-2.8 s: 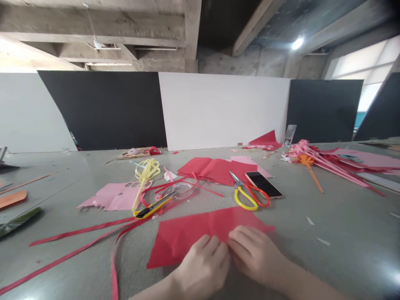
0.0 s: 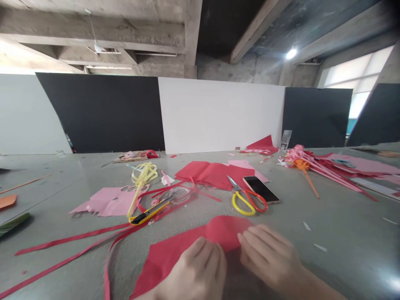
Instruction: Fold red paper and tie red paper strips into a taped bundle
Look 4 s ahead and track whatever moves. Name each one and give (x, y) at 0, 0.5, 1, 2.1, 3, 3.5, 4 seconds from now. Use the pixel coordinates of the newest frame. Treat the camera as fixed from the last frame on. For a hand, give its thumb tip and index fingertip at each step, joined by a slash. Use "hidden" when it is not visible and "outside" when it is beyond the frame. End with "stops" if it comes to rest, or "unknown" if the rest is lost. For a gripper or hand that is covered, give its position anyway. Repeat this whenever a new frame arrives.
long rectangular red paper sheet: (203, 236) (205, 226) (208, 227) (205, 235) (233, 211) (224, 245) (210, 231)
left hand: (219, 265)/(223, 253) (211, 251)/(216, 241) (212, 250)/(217, 240) (216, 268)/(218, 252) (148, 237)/(152, 236) (202, 245)/(204, 236) (204, 226)/(205, 215)
right hand: (247, 244)/(239, 239) (260, 226)/(248, 222) (268, 214)/(259, 211) (257, 247)/(234, 238) (276, 209)/(261, 199) (270, 227)/(249, 226) (246, 227)/(246, 201)

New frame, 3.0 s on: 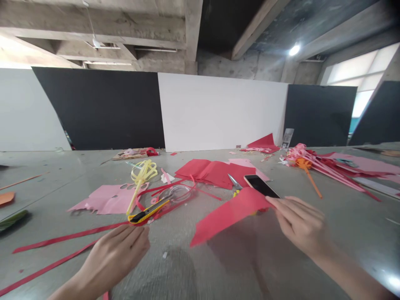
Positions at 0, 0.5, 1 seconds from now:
long rectangular red paper sheet: (234, 210) (225, 245) (211, 231)
left hand: (147, 236)/(151, 235) (202, 245)/(205, 236) (204, 225)/(205, 214)
right hand: (279, 209)/(264, 199) (273, 227)/(251, 226) (247, 227)/(248, 201)

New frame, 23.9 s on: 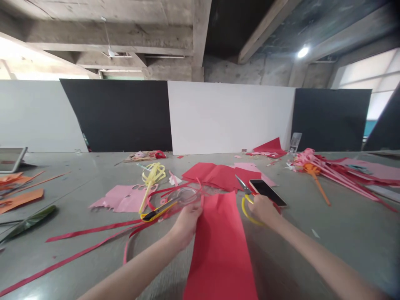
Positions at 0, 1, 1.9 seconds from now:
long rectangular red paper sheet: (220, 246) (229, 252) (231, 254)
left hand: (208, 205)/(205, 210) (208, 222)/(205, 216) (202, 240)/(209, 227)
right hand: (247, 199)/(249, 199) (234, 222)/(236, 206) (236, 223)/(231, 221)

